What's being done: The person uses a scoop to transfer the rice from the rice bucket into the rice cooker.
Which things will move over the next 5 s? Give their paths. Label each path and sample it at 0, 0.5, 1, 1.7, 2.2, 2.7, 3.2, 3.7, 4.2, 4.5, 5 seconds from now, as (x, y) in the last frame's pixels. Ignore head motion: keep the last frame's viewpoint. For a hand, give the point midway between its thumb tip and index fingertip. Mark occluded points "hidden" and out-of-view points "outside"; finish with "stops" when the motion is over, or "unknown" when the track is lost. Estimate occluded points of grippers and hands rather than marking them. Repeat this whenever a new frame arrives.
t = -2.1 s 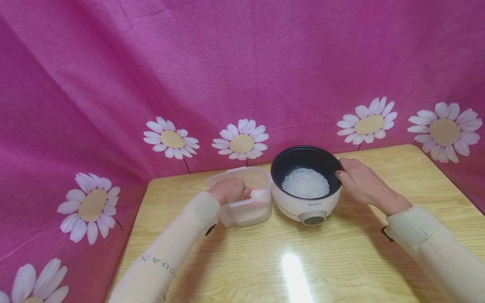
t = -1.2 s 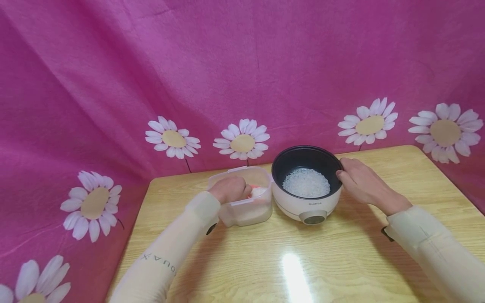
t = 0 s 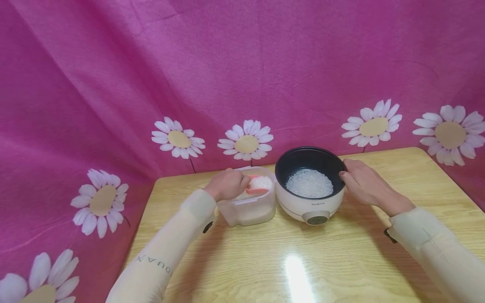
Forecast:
small coral-pink plastic rice scoop: (258, 185) (256, 182) (253, 180) (250, 176) (255, 172) (263, 167) (273, 164) (280, 162) (284, 161) (282, 158) (282, 156)
left hand: (246, 182) (246, 182) (243, 181) (238, 177) (242, 172) (250, 167) (259, 164) (266, 162) (267, 160) (267, 158) (266, 156)

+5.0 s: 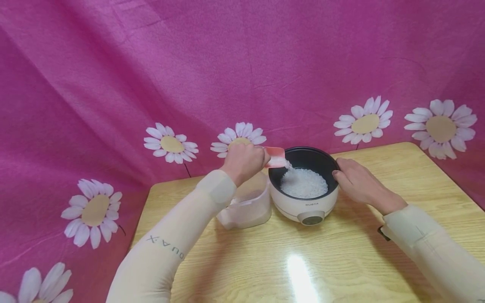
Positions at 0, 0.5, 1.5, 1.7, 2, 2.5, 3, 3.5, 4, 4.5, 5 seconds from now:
small coral-pink plastic rice scoop: (274, 157) (274, 157) (256, 160) (252, 161) (246, 166) (239, 173) (236, 180) (233, 186) (233, 192) (232, 196) hidden
left hand: (259, 158) (260, 157) (242, 162) (238, 164) (232, 169) (226, 176) (225, 182) (225, 186) (229, 192) stops

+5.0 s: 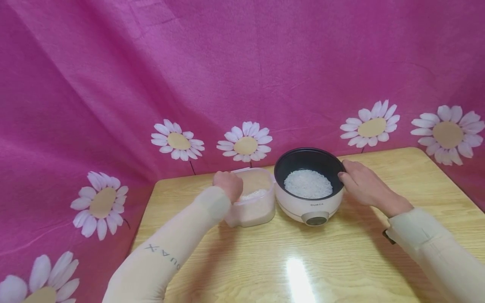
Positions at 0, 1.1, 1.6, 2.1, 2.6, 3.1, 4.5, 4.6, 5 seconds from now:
left hand: (237, 188) (242, 195) (246, 195) (249, 195) (250, 193) (249, 194) (251, 190) stops

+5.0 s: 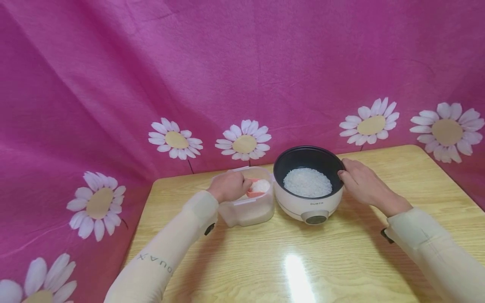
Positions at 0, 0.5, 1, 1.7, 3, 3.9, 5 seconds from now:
small coral-pink plastic rice scoop: (258, 188) (257, 186) (255, 183) (250, 179) (261, 169) (274, 166) (284, 165)
left hand: (248, 187) (246, 184) (243, 182) (237, 180) (248, 169) (261, 166) (269, 164)

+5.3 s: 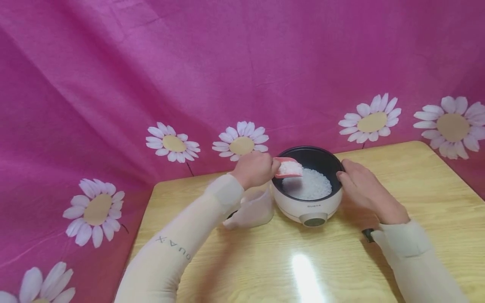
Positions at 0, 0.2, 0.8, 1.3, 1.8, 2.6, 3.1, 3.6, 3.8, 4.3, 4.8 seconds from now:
small coral-pink plastic rice scoop: (286, 168) (292, 169) (295, 166) (292, 167) (275, 162) (239, 171) (236, 184) (234, 192) (233, 193) (235, 197) (240, 198)
left hand: (273, 168) (277, 168) (281, 166) (278, 166) (261, 162) (227, 172) (226, 185) (228, 188) (229, 190) (232, 190) (237, 192)

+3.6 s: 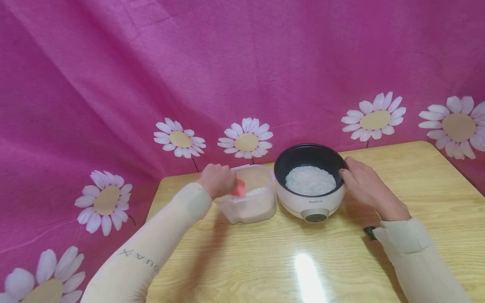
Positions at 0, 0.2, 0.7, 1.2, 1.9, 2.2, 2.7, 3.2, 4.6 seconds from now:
small coral-pink plastic rice scoop: (238, 188) (237, 189) (239, 193) (243, 194) (244, 196) (248, 195) (253, 194) (256, 192) (257, 185)
left hand: (232, 184) (233, 186) (236, 186) (241, 188) (242, 194) (245, 195) (247, 194) (248, 192) (248, 184)

